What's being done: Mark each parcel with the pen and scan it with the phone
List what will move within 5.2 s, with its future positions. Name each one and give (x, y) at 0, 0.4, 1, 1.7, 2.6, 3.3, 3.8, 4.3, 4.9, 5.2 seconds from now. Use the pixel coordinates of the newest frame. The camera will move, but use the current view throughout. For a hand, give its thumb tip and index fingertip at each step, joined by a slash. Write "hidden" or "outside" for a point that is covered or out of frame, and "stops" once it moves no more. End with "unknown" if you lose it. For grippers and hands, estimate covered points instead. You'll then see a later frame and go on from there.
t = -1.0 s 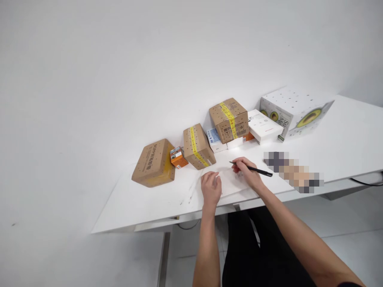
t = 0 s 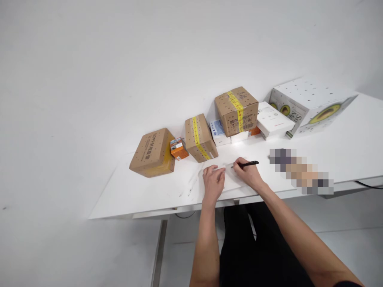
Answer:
flat white product box: (229, 177) (229, 177) (235, 175) (236, 175) (232, 176) (244, 167) (244, 167) (244, 167) (236, 173) (230, 181)
black pen: (246, 164) (246, 164) (258, 168) (262, 170) stops
smartphone with picture case: (300, 171) (300, 171) (300, 171) (294, 168) (263, 193) (242, 195) (242, 196) (242, 197) (296, 164) (300, 165)
left hand: (222, 173)/(225, 169) (222, 173)/(225, 169) (221, 173)/(224, 169) (221, 173)/(224, 169) (221, 173)/(224, 169) (220, 175)/(223, 171) (220, 176)/(223, 171) (219, 176)/(223, 172) (224, 176)/(224, 170) (223, 204)/(216, 179)
right hand: (235, 164)/(236, 169) (235, 164)/(236, 169) (261, 167)/(250, 158) (281, 168)/(289, 156) (268, 182)/(247, 180) (245, 183)/(227, 185) (244, 183)/(227, 185) (244, 184)/(227, 184) (287, 170)/(294, 159) (288, 169)/(296, 160)

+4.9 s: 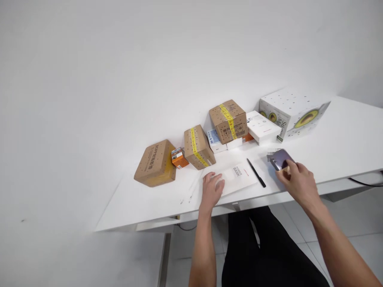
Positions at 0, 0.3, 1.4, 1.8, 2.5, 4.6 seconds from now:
flat white product box: (233, 178) (228, 186) (149, 169) (149, 159) stops
smartphone with picture case: (286, 166) (291, 167) (297, 174) stops
dotted cardboard box with yellow tape: (199, 147) (199, 147) (199, 147) (200, 148) (199, 150) (219, 179)
left hand: (222, 181)/(222, 175) (223, 208)/(215, 184) (159, 186)/(140, 182) (170, 160)/(161, 156) (186, 154)/(188, 156) (191, 186)/(196, 182)
right hand: (279, 172)/(285, 161) (282, 170)/(289, 162) (218, 166)/(217, 162) (218, 169)/(216, 161) (218, 169)/(216, 164) (249, 182)/(245, 172)

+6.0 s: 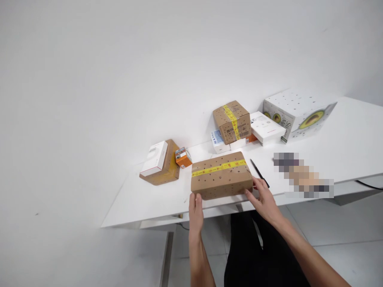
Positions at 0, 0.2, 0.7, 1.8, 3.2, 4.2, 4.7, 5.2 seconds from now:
black pen: (260, 173) (260, 173) (260, 173) (260, 173) (235, 160) (238, 162) (262, 163) (249, 175)
left hand: (201, 194)/(201, 189) (210, 197)/(206, 191) (204, 196)/(200, 189) (198, 194)/(199, 190) (238, 181)/(234, 175) stops
right hand: (247, 189)/(246, 175) (246, 191)/(245, 179) (248, 189)/(247, 176) (251, 185)/(248, 174) (234, 160)/(232, 160) (232, 161)/(232, 167) (255, 161)/(251, 157) (257, 175)/(247, 167)

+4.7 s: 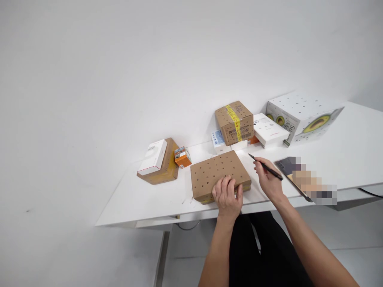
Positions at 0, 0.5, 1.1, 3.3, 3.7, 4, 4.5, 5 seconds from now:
black pen: (266, 167) (249, 179) stops
smartphone with picture case: (304, 179) (304, 179) (298, 175) (255, 191) (301, 173) (302, 173) (307, 179) (307, 179)
dotted cardboard box with yellow tape: (220, 175) (219, 176) (220, 176) (215, 177) (219, 175) (212, 173) (198, 168) (196, 155)
left hand: (239, 185)/(235, 180) (238, 186)/(235, 180) (239, 186)/(235, 180) (235, 190)/(234, 179) (218, 193)/(213, 179) (208, 192)/(203, 182) (208, 177)/(201, 178) (211, 168)/(208, 159)
right hand: (257, 165)/(252, 160) (257, 179)/(248, 170) (286, 179)/(294, 171) (260, 177)/(238, 179) (293, 176)/(298, 166) (289, 176)/(297, 169) (267, 178)/(268, 172) (276, 178)/(274, 176)

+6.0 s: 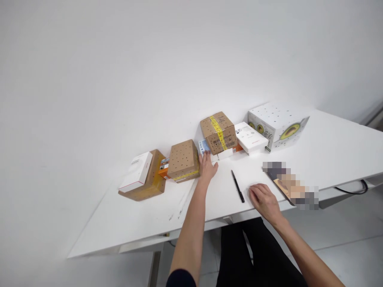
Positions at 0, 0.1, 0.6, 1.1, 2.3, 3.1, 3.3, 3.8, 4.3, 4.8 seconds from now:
blue and white tissue pack: (205, 149) (205, 148) (206, 148) (213, 185) (211, 198) (208, 201) (209, 205) (209, 206) (200, 210) (206, 196)
left hand: (215, 162)/(209, 152) (216, 159)/(209, 150) (216, 155)/(210, 150) (216, 203)/(206, 182) (205, 213)/(200, 203) (201, 217)/(190, 203) (200, 215)/(190, 202) (199, 216)/(194, 205) (202, 217)/(184, 201) (212, 207)/(201, 194)
right hand: (251, 192)/(247, 192) (251, 192)/(247, 191) (251, 191)/(247, 190) (251, 191)/(248, 191) (231, 204)/(228, 192) (232, 205)/(228, 192) (231, 204)/(228, 192) (232, 205)/(228, 195) (232, 201)/(228, 194) (240, 189)/(235, 184)

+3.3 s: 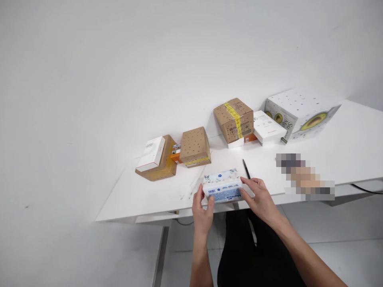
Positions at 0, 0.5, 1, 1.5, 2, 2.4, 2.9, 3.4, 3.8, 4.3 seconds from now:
black pen: (247, 170) (247, 170) (247, 170) (246, 169) (269, 168) (240, 157) (235, 161) (235, 160) (252, 169) (250, 173)
blue and white tissue pack: (223, 186) (223, 186) (215, 188) (221, 177) (225, 177) stops
left hand: (210, 196)/(201, 184) (210, 197)/(205, 187) (213, 197)/(197, 181) (222, 190)/(213, 177) (228, 187)/(224, 179) (226, 186)/(223, 178) stops
right hand: (242, 189)/(239, 177) (242, 189)/(239, 180) (243, 186)/(238, 180) (250, 177)/(244, 172) (264, 162)/(264, 166) (227, 159)/(228, 164) (225, 163)/(227, 170) (224, 163)/(227, 170) (250, 166)/(243, 161) (276, 169)/(284, 161)

